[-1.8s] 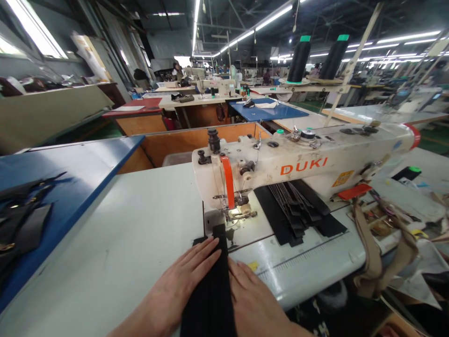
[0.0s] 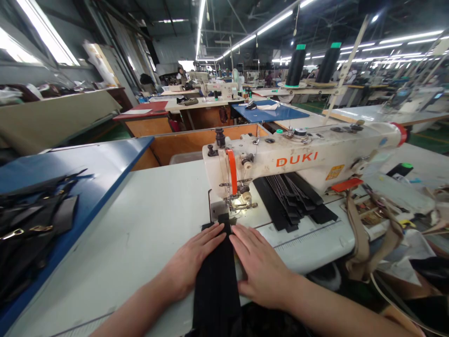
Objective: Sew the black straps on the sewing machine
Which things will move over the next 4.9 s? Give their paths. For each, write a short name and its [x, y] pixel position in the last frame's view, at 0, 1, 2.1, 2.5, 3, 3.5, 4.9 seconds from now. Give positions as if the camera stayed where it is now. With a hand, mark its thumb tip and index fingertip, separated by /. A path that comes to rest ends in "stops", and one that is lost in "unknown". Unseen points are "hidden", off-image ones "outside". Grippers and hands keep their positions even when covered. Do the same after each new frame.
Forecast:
black zippered fabric panel: [216, 286] [227, 261] [227, 251] [226, 247] [227, 246] [227, 247] [226, 250]
narrow black fabric strap: [229, 271] [236, 252] hidden hidden hidden hidden hidden
left hand: [212, 263]/[227, 236] [221, 243]/[234, 225] [216, 237]/[232, 221] [224, 295]/[242, 278] [227, 297]/[246, 279] [229, 297]/[249, 278] [227, 238]/[233, 227]
right hand: [233, 278]/[229, 239] [235, 233]/[231, 231] [235, 225]/[231, 224] [252, 254]/[240, 252] [257, 294]/[248, 290] [258, 296]/[249, 290] [244, 282]/[238, 275]

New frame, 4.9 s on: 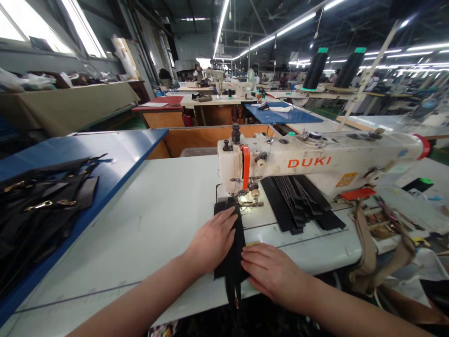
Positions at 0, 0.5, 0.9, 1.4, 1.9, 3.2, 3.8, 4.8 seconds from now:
black zippered fabric panel: [230, 243] [230, 247] [227, 258] [230, 248] [230, 251] [227, 257] [226, 267] [231, 252]
left hand: [231, 232]/[238, 222] [236, 220]/[237, 209] [233, 237]/[236, 224] [231, 239]/[236, 218] [228, 234]/[238, 213] [229, 232]/[232, 218] [225, 230]/[234, 219] [230, 216]/[236, 210]
right hand: [245, 276]/[239, 268] [240, 246]/[236, 242] [234, 271]/[231, 264] [238, 259]/[234, 263] [236, 255]/[232, 246] [235, 259]/[230, 247] [233, 242]/[229, 234] [236, 226]/[232, 219]

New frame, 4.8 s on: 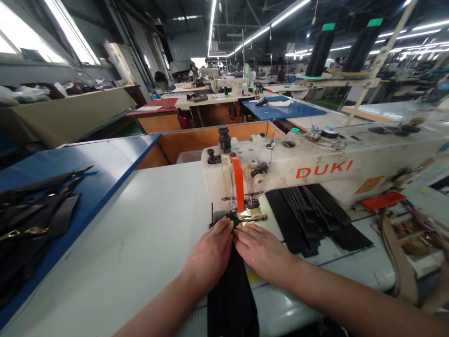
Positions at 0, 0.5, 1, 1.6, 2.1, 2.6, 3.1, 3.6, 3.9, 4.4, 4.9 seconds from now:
black zippered fabric panel: [231, 285] [231, 275] [233, 274] [229, 277] [230, 275] [230, 272] [230, 272] [229, 272] [229, 271] [229, 263] [225, 231]
left hand: [228, 236]/[236, 227] [230, 232]/[236, 225] [227, 275]/[236, 250] outside/[248, 320] outside/[248, 318] outside/[251, 318] outside/[253, 320] outside/[251, 322] outside/[247, 320] [227, 335]/[247, 314] [224, 283]/[242, 267]
right hand: [237, 248]/[231, 239] [236, 243]/[232, 236] [244, 247]/[233, 239] outside outside outside [268, 321]/[253, 313] [268, 331]/[251, 321] [269, 334]/[251, 321] [265, 326]/[250, 315] [251, 270]/[245, 268]

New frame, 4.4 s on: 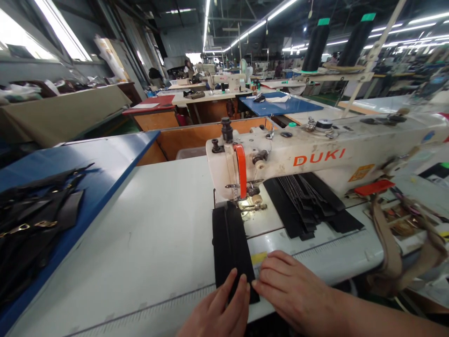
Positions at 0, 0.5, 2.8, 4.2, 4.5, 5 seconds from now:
black zippered fabric panel: [232, 248] [228, 219] hidden [184, 310] [157, 315] outside
narrow black fabric strap: hidden hidden [271, 206] hidden [212, 278] [204, 284]
left hand: [232, 309]/[250, 292] [228, 264]/[245, 251] unknown
right hand: [266, 299]/[253, 291] [252, 253]/[247, 252] [280, 238]/[265, 219] unknown

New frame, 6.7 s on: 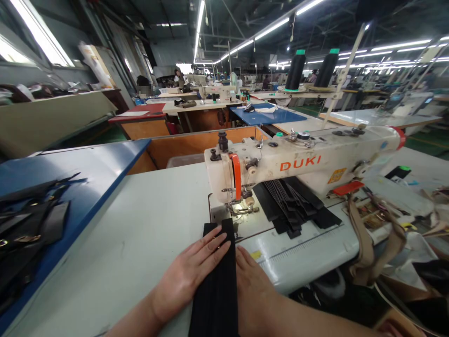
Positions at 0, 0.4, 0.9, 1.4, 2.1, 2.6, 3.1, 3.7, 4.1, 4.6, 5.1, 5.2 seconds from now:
black zippered fabric panel: [216, 286] [220, 273] [222, 273] [222, 273] [223, 280] [225, 283] [228, 273] [228, 256] stops
narrow black fabric strap: [231, 271] [232, 263] [233, 264] [233, 264] [233, 269] [235, 272] [237, 264] [238, 256] stops
left hand: [212, 263]/[232, 245] [215, 261]/[233, 242] [215, 256]/[233, 238] [215, 255]/[234, 239] [213, 264]/[234, 240] [217, 266]/[235, 241] [221, 252]/[236, 234] [221, 237]/[236, 223] stops
right hand: [217, 307]/[211, 257] [228, 288]/[215, 266] [232, 291]/[218, 266] [231, 292]/[219, 266] [241, 286]/[234, 250] [232, 248]/[230, 249] [235, 242]/[233, 244] [236, 229]/[233, 233] stops

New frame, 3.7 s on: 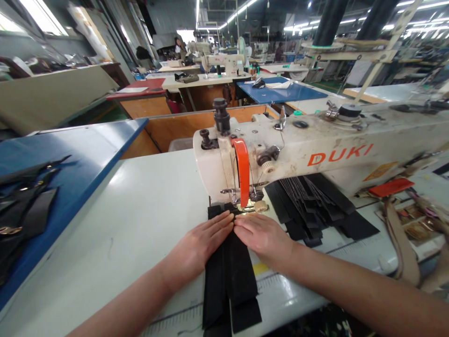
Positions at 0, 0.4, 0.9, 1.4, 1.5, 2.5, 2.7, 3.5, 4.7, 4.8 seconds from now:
left hand: [222, 242]/[241, 226] [222, 239]/[240, 223] [223, 239]/[240, 223] [222, 238]/[240, 223] [220, 239]/[238, 223] [210, 322]/[249, 311] [211, 324]/[250, 313] outside/[259, 314] [219, 226]/[240, 214] [222, 226]/[243, 216]
right hand: [240, 232]/[237, 236] [241, 229]/[237, 233] [239, 229]/[237, 233] [239, 229]/[237, 232] [238, 230]/[236, 232] outside/[254, 326] outside/[257, 328] [275, 330]/[260, 320] [271, 320]/[254, 314] [271, 320]/[254, 314]

